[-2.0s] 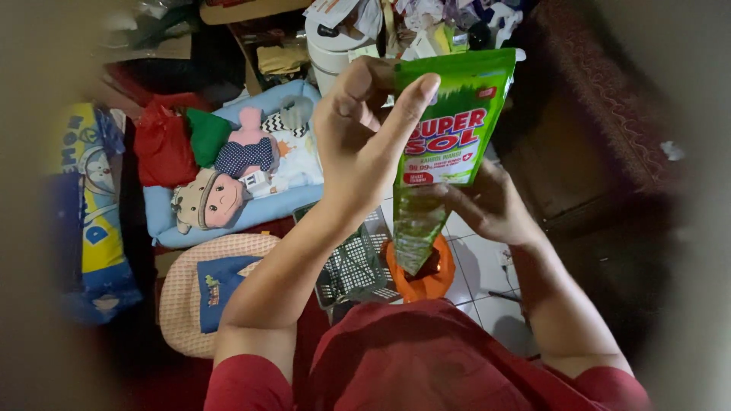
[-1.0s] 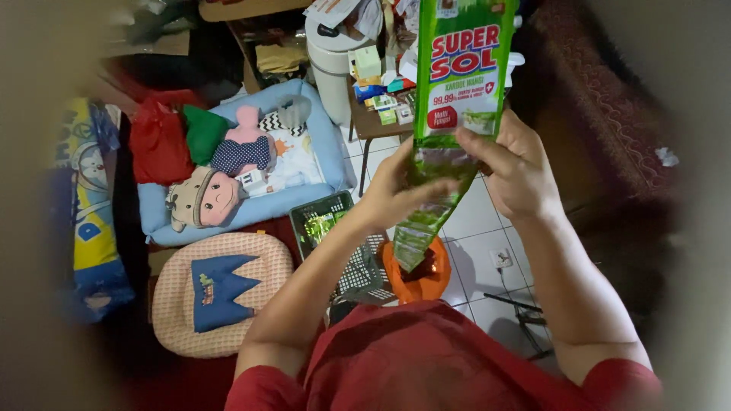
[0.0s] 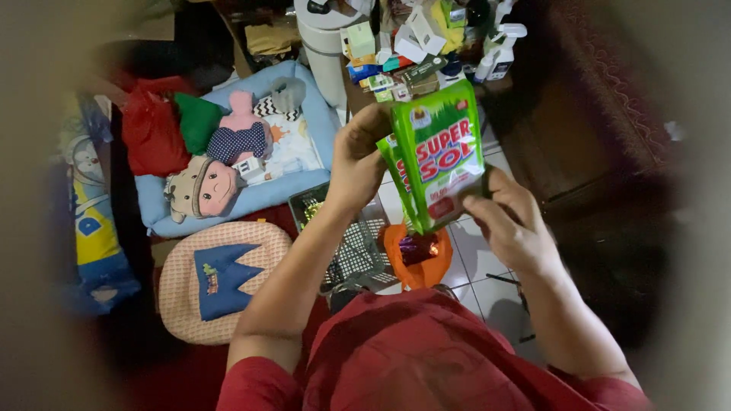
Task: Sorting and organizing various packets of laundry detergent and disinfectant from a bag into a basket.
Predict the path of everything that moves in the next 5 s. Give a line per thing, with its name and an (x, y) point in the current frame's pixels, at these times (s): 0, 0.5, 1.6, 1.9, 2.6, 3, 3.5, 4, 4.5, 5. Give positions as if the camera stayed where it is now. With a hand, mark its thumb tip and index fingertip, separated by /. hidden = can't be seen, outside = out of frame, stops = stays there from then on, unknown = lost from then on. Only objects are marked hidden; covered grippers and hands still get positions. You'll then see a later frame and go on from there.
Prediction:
strip of green Super Sol sachets: (440, 160) (448, 173) (472, 150) (465, 143) (432, 160) (415, 162) (423, 185) (427, 180) (425, 181) (421, 195)
left hand: (403, 141)/(404, 114) (409, 171)/(438, 132) (421, 139)/(442, 93) (437, 156)/(428, 91) (374, 102)/(401, 96) (367, 95)/(386, 95) (395, 118)/(398, 106) (392, 122)/(398, 115) (392, 124)/(380, 106) (394, 129)/(397, 126)
right hand: (471, 201)/(457, 186) (459, 199)/(475, 141) (482, 173)/(491, 154) (472, 165)/(480, 137) (433, 231)/(441, 177) (428, 234)/(431, 203) (439, 202)/(446, 186) (471, 166)/(479, 160) (472, 164)/(473, 162) (461, 183)/(471, 173)

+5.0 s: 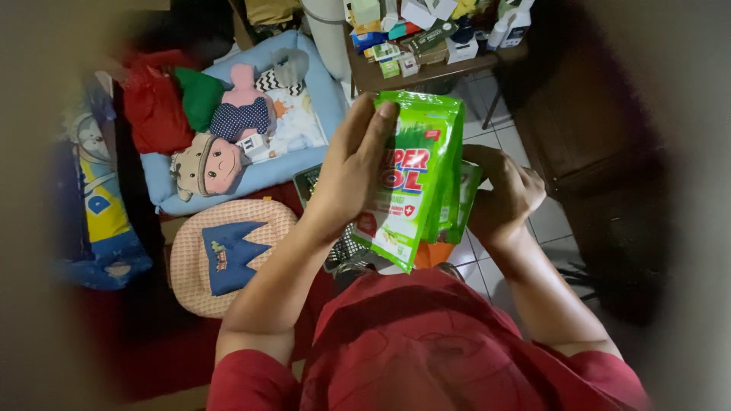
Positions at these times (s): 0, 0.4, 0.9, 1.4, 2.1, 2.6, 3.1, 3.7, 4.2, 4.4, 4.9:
strip of green Super Sol sachets: (416, 179) (402, 184) (432, 170) (430, 156) (444, 133) (421, 138) (461, 84) (466, 152) (417, 166) (411, 160) (404, 150)
left hand: (386, 109)/(390, 106) (364, 101)/(370, 78) (381, 127)/(384, 122) (375, 96)/(372, 95) (368, 108)/(344, 35) (378, 99)/(381, 62) (377, 144)/(446, 197) (341, 92)/(374, 67) (359, 146)/(391, 99) (384, 157)/(396, 97) (386, 141)/(399, 67)
right hand: (459, 165)/(469, 154) (437, 183)/(435, 169) (464, 140)/(462, 126) (470, 167)/(452, 116) (456, 147)/(440, 109) (423, 151)/(417, 124) (466, 84)/(459, 70) (490, 159)/(478, 137) (429, 197)/(417, 159) (427, 194)/(426, 131) (418, 176)/(422, 123)

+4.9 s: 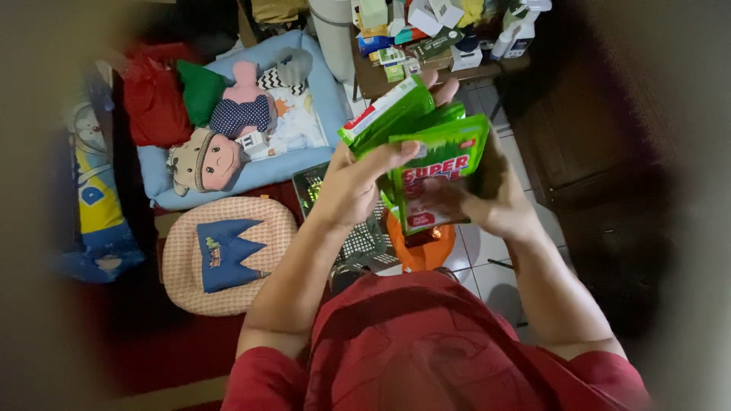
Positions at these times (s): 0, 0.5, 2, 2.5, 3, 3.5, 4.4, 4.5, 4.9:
strip of green Super Sol sachets: (427, 162) (453, 181) (463, 113) (440, 114) (467, 108) (479, 131) (447, 182) (440, 182) (429, 180)
left hand: (416, 152)/(430, 83) (388, 132)/(401, 127) (443, 169)/(426, 114) (426, 166)/(405, 123) (419, 152)/(410, 124) (379, 131)/(424, 169) (363, 120)/(359, 95) (363, 118)/(359, 95) (384, 126)/(368, 101)
right hand: (438, 189)/(443, 137) (472, 184)/(444, 161) (449, 116)/(488, 64) (423, 131)/(462, 84) (460, 108)/(478, 75) (476, 141)/(468, 121) (459, 212)/(467, 157) (459, 212)/(474, 163) (442, 212)/(439, 179)

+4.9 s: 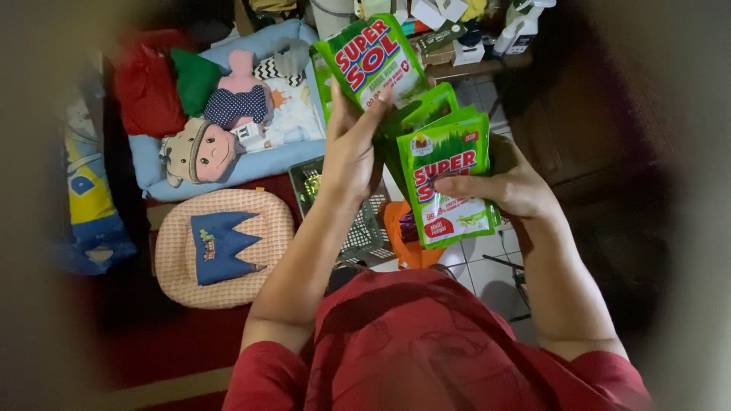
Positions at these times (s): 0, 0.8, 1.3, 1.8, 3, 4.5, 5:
strip of green Super Sol sachets: (428, 154) (406, 147) (414, 187) (421, 217) (489, 188) (388, 106) (395, 109)
left hand: (382, 93)/(364, 64) (374, 87)/(352, 69) (387, 133)/(371, 112) (412, 174)/(396, 164) (388, 158)/(391, 127) (393, 133)/(390, 111) (401, 135)/(403, 114)
right hand: (441, 190)/(438, 153) (416, 169)/(417, 133) (425, 173)/(413, 177) (429, 208)/(416, 208) (498, 225)/(484, 194) (475, 124)/(491, 127) (421, 160)/(388, 183)

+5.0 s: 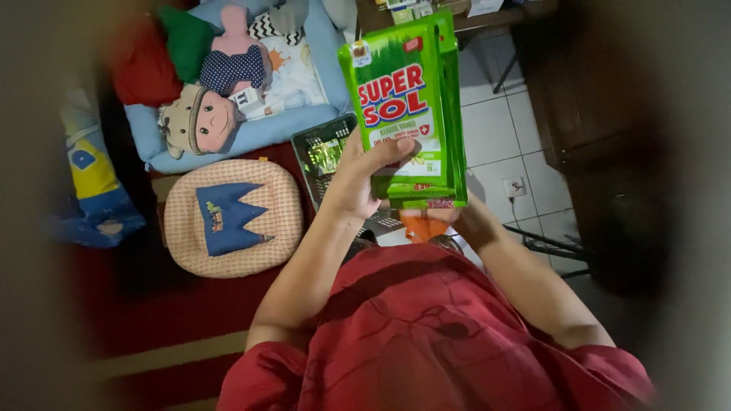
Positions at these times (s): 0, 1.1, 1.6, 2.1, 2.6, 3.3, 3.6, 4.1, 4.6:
strip of green Super Sol sachets: (402, 108) (404, 136) (386, 139) (376, 134) (389, 150) (402, 189) (388, 197) (395, 218) (401, 213)
left hand: (406, 144)/(410, 117) (403, 164)/(390, 116) (386, 167)/(391, 143) (377, 161)/(382, 136) (393, 168)/(354, 110) (331, 159)/(345, 99) (315, 165)/(365, 124) (344, 181)/(378, 175) (369, 198)/(369, 169)
right hand: (430, 161)/(395, 183) (474, 90)/(443, 94) (460, 96)/(460, 141) (430, 149)/(448, 106) (437, 153)/(404, 150) (414, 215)/(418, 178) (409, 226)/(400, 202) (415, 234)/(405, 231) (414, 234)/(408, 219)

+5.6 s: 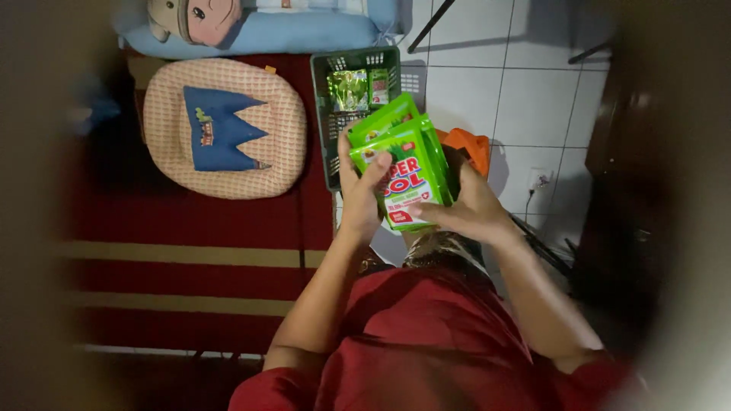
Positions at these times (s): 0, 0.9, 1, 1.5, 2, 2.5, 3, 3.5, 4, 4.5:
strip of green Super Sol sachets: (402, 171) (401, 142) (402, 139) (407, 122) (407, 114) (393, 108) (393, 104) (392, 108) (394, 103) hidden
left hand: (386, 157)/(365, 122) (388, 127)/(360, 97) (389, 123)/(366, 93) (403, 103)/(388, 87) (406, 99)/(388, 81) (392, 93)/(376, 82) (387, 86)/(379, 83) (385, 89)/(381, 99) (390, 93)/(381, 91) (382, 100)/(384, 108)
right hand: (414, 212)/(424, 159) (472, 151)/(437, 127) (467, 144)/(435, 125) (425, 139)/(430, 115) (413, 130)/(419, 114) (398, 116)/(402, 106) (395, 105)/(403, 97) (394, 103)/(398, 98) (399, 97)/(394, 100) (406, 94)/(400, 103)

